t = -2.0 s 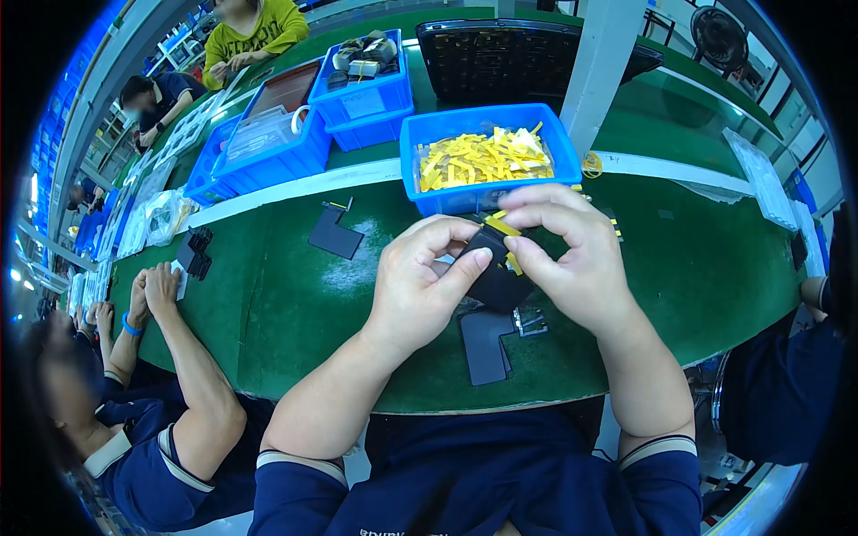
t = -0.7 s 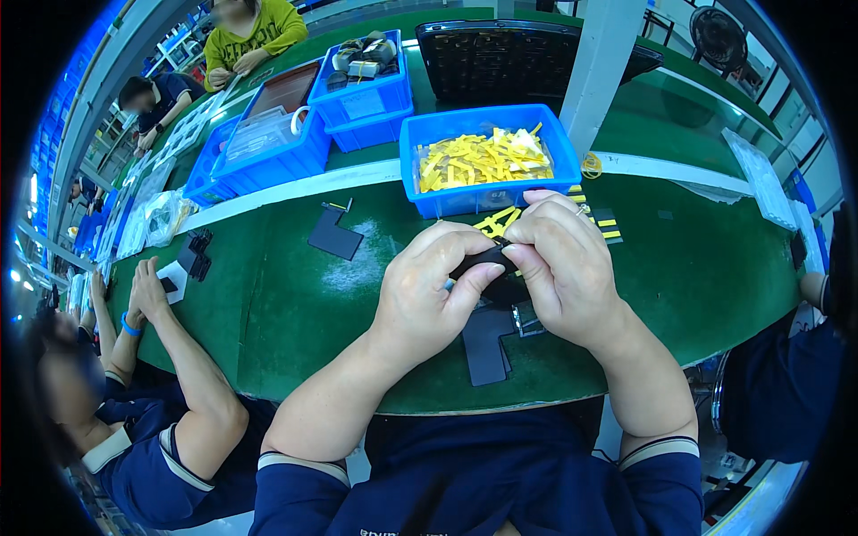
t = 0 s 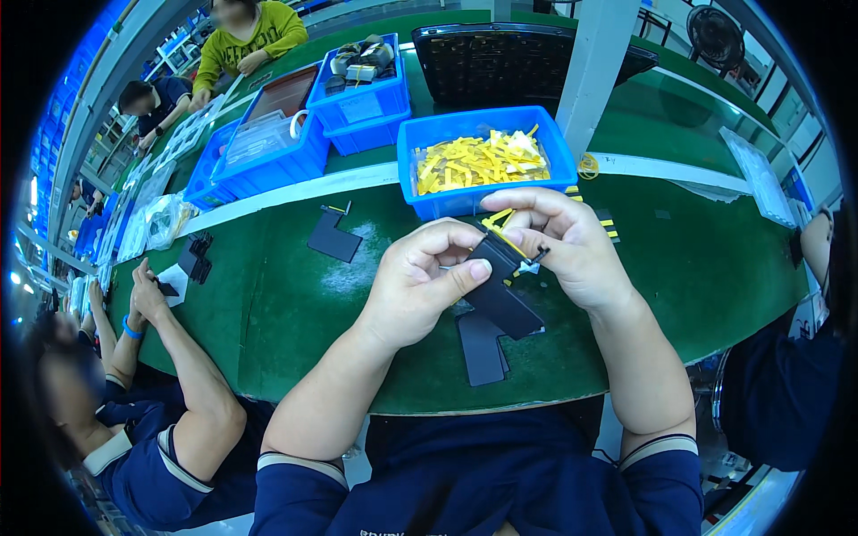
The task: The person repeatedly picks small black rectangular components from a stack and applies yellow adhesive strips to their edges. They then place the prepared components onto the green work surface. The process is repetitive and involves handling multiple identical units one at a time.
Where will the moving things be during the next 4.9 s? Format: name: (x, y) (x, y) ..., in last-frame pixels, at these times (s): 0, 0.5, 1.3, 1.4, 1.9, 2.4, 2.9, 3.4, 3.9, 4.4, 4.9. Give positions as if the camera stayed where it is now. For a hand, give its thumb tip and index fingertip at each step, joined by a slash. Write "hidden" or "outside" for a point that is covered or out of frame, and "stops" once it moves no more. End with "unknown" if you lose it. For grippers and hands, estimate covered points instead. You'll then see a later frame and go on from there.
black L-shaped component: (501, 289) (487, 291) (481, 293) (478, 298) (468, 295) (346, 224) (328, 236) stops
black L-shaped component: (481, 348) (481, 348) (481, 348) (481, 348) (481, 348) (481, 348) (481, 348) (481, 348) (491, 348) (486, 290) (484, 293)
left hand: (484, 267)/(489, 252) (480, 262)/(490, 248) (481, 265)/(488, 253) (479, 264)/(490, 252) (476, 259)/(483, 245) (332, 190)/(331, 188) (412, 220)/(404, 198) (434, 265)/(431, 243) (500, 377)/(493, 298) (486, 264)/(487, 252) (490, 268)/(490, 253)
right hand: (508, 233)/(488, 207) (518, 245)/(502, 237) (515, 252)/(505, 249) (510, 254)/(502, 253) (505, 256)/(500, 253) (513, 234)/(509, 220) (492, 243)/(493, 238) (522, 209)/(520, 203) (514, 220)/(515, 210) (504, 243)/(506, 229) (503, 247)/(505, 234)

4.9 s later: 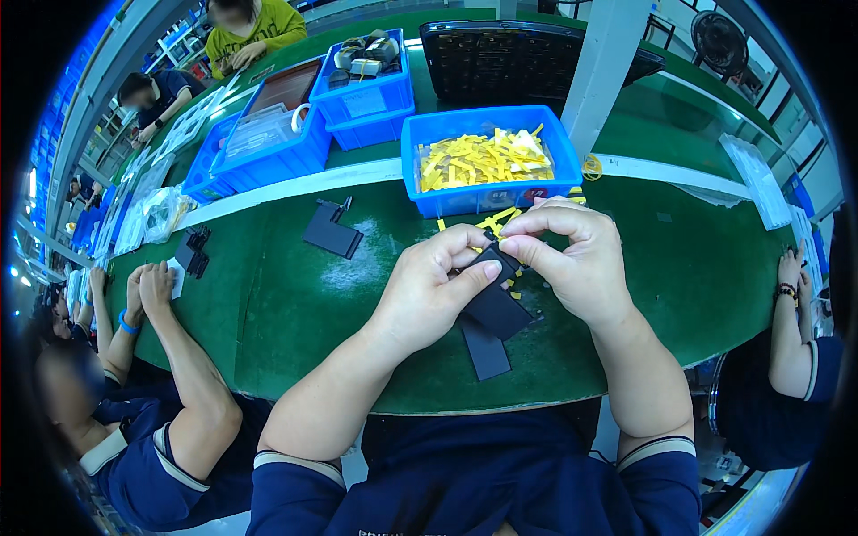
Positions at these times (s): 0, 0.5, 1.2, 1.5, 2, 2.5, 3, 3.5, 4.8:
black L-shaped component: (492, 293) (495, 296) (487, 279) (480, 277) (465, 296) (473, 281) (477, 281) (480, 283) (488, 286)
left hand: (495, 268)/(495, 252) (495, 267)/(493, 251) (482, 254)/(476, 241) (473, 248)/(470, 236) (477, 255)/(482, 248) (476, 250)/(470, 237) (473, 243)/(473, 237) (474, 244)/(476, 236) (488, 257)/(486, 236)

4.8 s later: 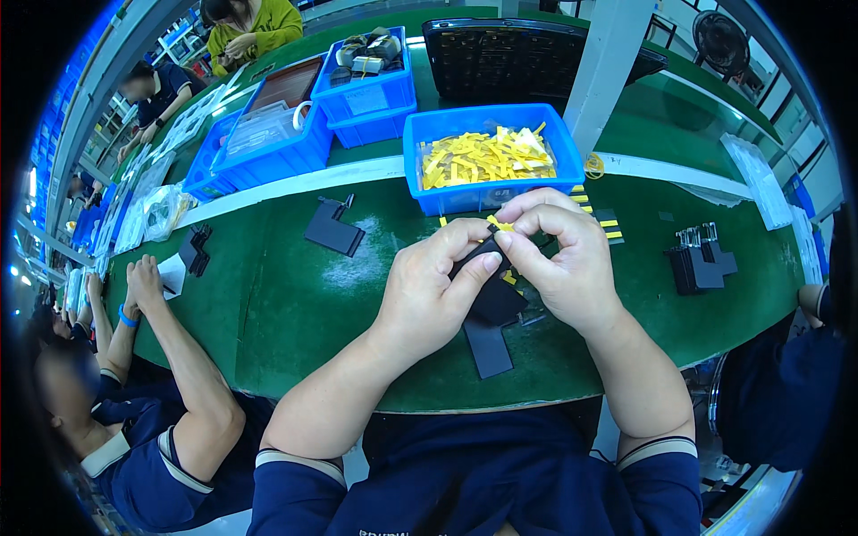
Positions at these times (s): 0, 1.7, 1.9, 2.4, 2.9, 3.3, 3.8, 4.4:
black L-shaped component: (493, 287) (481, 268) (493, 258) (502, 277) (501, 265) (497, 265) (500, 267) (508, 297)
left hand: (492, 256)/(489, 236) (474, 237)/(472, 225) (480, 252)/(473, 227) (502, 269)/(504, 231) (487, 249)/(487, 227) (481, 246)/(481, 224) (482, 245)/(484, 227) (492, 254)/(500, 236)
right hand: (505, 241)/(514, 241) (514, 247)/(509, 224) (512, 250)/(516, 228) (511, 259)/(519, 243) (537, 218)/(541, 197) (536, 214)/(529, 202) (529, 221)/(529, 219) (530, 243)/(512, 220)

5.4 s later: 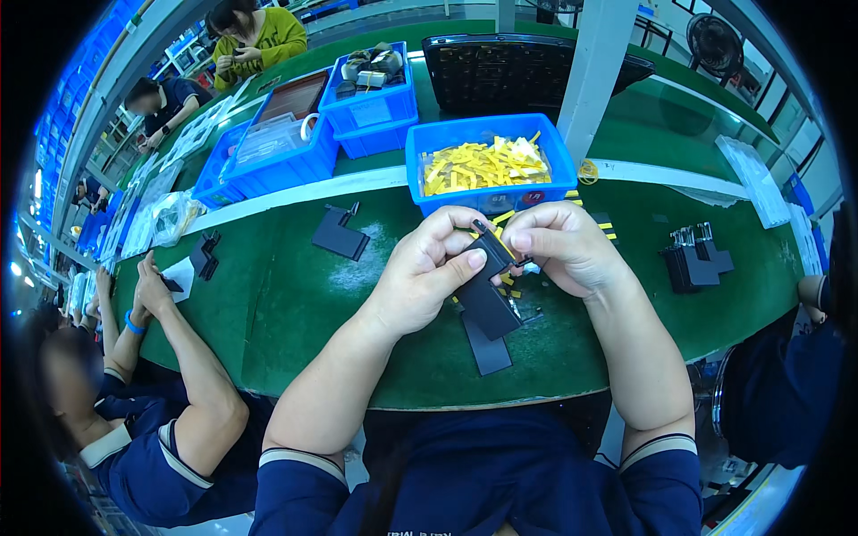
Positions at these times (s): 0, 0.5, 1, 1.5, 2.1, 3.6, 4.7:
black L-shaped component: (487, 287) (480, 298) (344, 234) stops
stack of black L-shaped components: (689, 268) (689, 268) (689, 268) (685, 271) (684, 279) (495, 327) (472, 337)
left hand: (483, 256)/(488, 227) (487, 257)/(496, 209) (333, 202)/(318, 187) (495, 383)/(487, 296) (492, 369)/(487, 290) (496, 369)/(480, 277) (450, 248)/(449, 231)
right hand: (516, 241)/(502, 243) (494, 251)/(497, 249) (515, 235)/(505, 215) (696, 261)/(700, 245) (679, 309)/(697, 287) (498, 375)/(503, 322) (747, 230)/(750, 226)

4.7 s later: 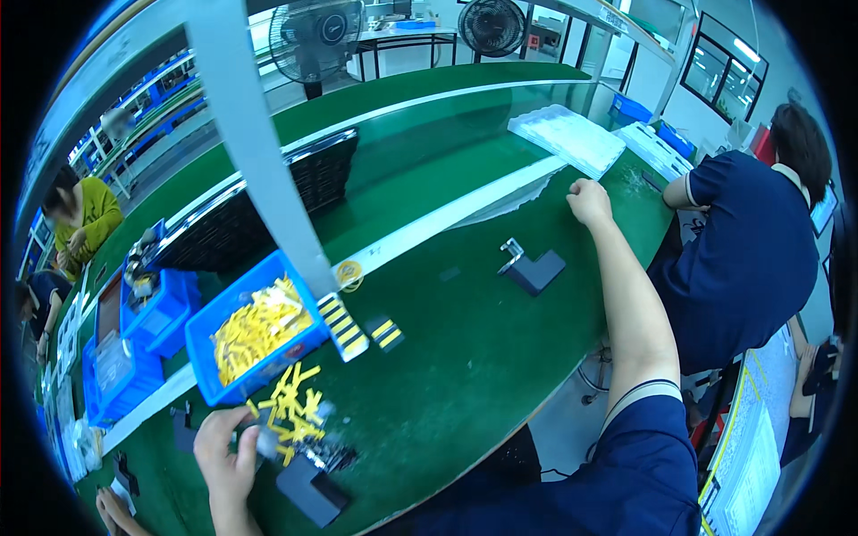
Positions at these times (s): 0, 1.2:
stack of white plastic trays: (567, 139) (577, 167)
left hand: (253, 430)/(245, 417) (205, 419)/(206, 416)
right hand: (573, 197)/(574, 191) (605, 218)/(601, 203)

